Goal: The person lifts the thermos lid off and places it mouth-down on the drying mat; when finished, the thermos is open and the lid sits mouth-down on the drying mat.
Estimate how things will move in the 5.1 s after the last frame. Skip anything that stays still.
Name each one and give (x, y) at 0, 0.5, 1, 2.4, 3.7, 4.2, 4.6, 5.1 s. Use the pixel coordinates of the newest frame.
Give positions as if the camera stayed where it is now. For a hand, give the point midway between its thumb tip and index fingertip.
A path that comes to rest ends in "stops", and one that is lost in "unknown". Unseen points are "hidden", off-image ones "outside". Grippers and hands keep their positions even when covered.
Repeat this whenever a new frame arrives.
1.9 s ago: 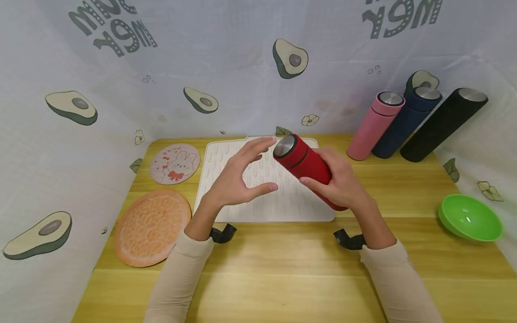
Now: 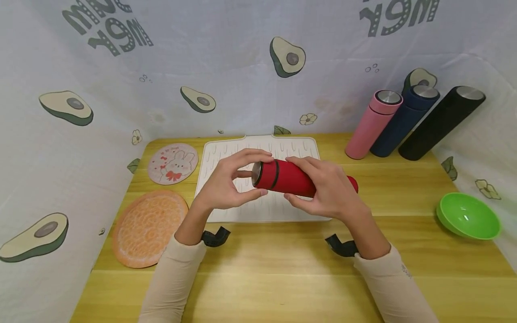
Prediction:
red thermos body: (305, 180) (306, 180) (310, 179) (311, 179) (340, 132) (338, 125) stops
red thermos lid: (264, 175) (263, 173) (267, 172) (268, 173) (225, 162) (213, 171) stops
left hand: (279, 176) (275, 170) (279, 175) (277, 175) (237, 161) (226, 170) stops
right hand: (296, 178) (297, 181) (301, 178) (302, 179) (352, 123) (352, 113) (355, 114) (361, 121)

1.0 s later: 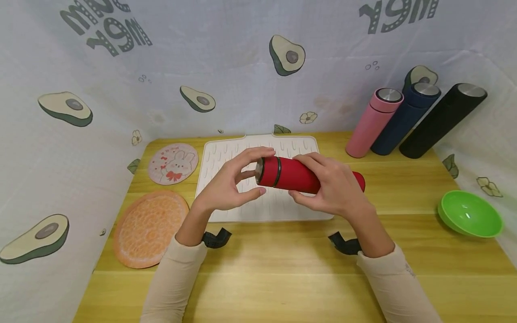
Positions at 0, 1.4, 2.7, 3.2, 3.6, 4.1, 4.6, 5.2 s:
red thermos body: (310, 178) (312, 178) (340, 130) (337, 123) stops
red thermos lid: (267, 171) (268, 171) (223, 162) (212, 171) (212, 174) (211, 174) (211, 175) (206, 173)
left hand: (279, 174) (277, 174) (237, 160) (226, 169) (224, 171) (224, 170) (225, 167) (234, 168)
right hand: (301, 177) (303, 178) (352, 122) (352, 112) (355, 112) (362, 119) (378, 122) (390, 121)

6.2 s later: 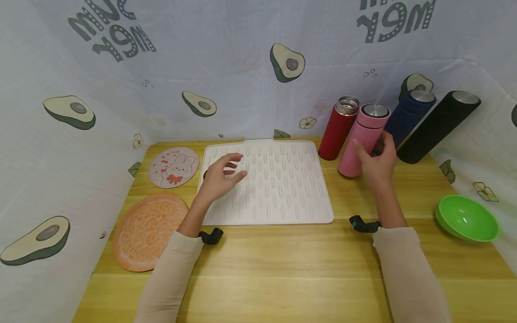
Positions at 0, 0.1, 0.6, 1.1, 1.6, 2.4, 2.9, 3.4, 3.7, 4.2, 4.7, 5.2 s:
pink thermos body: (360, 146) (358, 146) (328, 158) (305, 175) (295, 183) (296, 184) (297, 183) (297, 184) (296, 182) (297, 183) (300, 181) (301, 181)
pink thermos lid: (374, 115) (367, 116) (323, 122) (277, 152) (262, 177) (260, 177) (261, 174) (262, 178) (260, 177) (260, 175) (264, 174) (265, 175)
left hand: (254, 165) (256, 162) (267, 157) (280, 160) (284, 178) (277, 179) (276, 172) (277, 182) (276, 179) (271, 171) (276, 176) (275, 177)
right hand: (377, 133) (373, 134) (337, 143) (304, 168) (292, 185) (293, 188) (294, 185) (295, 186) (295, 184) (295, 184) (299, 182) (300, 182)

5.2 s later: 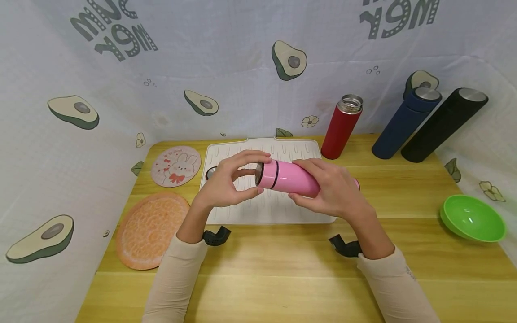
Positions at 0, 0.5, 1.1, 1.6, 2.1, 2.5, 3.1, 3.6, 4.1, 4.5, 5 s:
pink thermos body: (302, 180) (303, 178) (303, 179) (303, 181) (306, 181) (304, 182) (302, 178) (313, 157) (371, 136) (376, 127) (366, 126)
pink thermos lid: (267, 174) (265, 170) (266, 173) (267, 172) (269, 174) (268, 178) (262, 169) (247, 160) (245, 164) (247, 172) (246, 175)
left hand: (276, 176) (274, 167) (279, 177) (278, 171) (280, 179) (280, 181) (274, 167) (259, 160) (258, 164) (260, 171) (258, 172)
right hand: (302, 181) (301, 180) (301, 180) (301, 182) (303, 181) (302, 183) (302, 180) (323, 160) (386, 129) (394, 117) (385, 113)

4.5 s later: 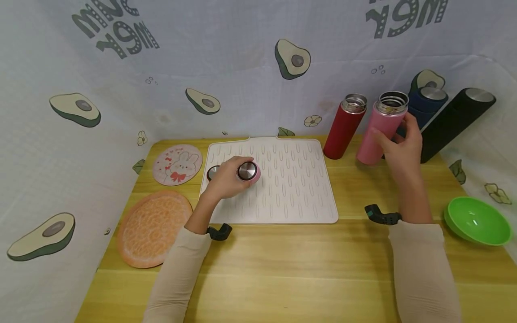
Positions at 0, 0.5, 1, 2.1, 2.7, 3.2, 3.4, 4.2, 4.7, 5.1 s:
pink thermos body: (381, 128) (371, 127) (371, 127) stops
blue thermos body: (420, 113) (420, 113) (420, 113) (420, 113) (409, 128) (409, 133) (402, 141) (350, 158) (316, 170) (309, 176)
blue thermos lid: (431, 99) (431, 99) (431, 99) (431, 99) (433, 99) (433, 104) (424, 110) (335, 126) (285, 159) (275, 169)
left hand: (262, 171) (260, 171) (258, 174) (265, 175) (273, 175) (279, 174) (283, 171) (294, 160) (295, 162) (294, 169)
right hand: (399, 117) (390, 113) (388, 116) (422, 122) (430, 119) (430, 122) (424, 127) (355, 144) (314, 167) (306, 174)

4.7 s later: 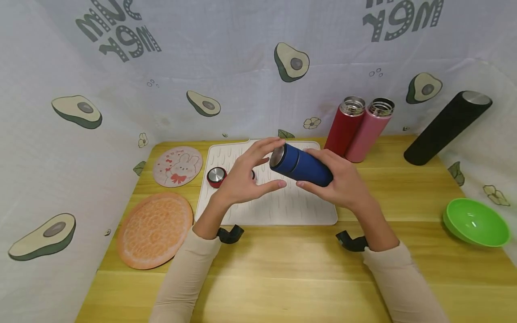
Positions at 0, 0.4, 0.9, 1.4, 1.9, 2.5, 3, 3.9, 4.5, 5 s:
blue thermos body: (313, 170) (308, 176) (307, 177) (314, 175) (314, 176) (314, 179) (314, 178) (322, 177) stops
blue thermos lid: (284, 159) (274, 169) (273, 171) (272, 169) (272, 171) (272, 175) (272, 171) (278, 171) stops
left hand: (294, 163) (293, 170) (289, 173) (287, 168) (286, 166) (288, 177) (286, 168) (289, 174) (285, 165) (291, 178)
right hand: (313, 168) (305, 175) (304, 178) (306, 176) (305, 178) (306, 178) (305, 178) (313, 176) stops

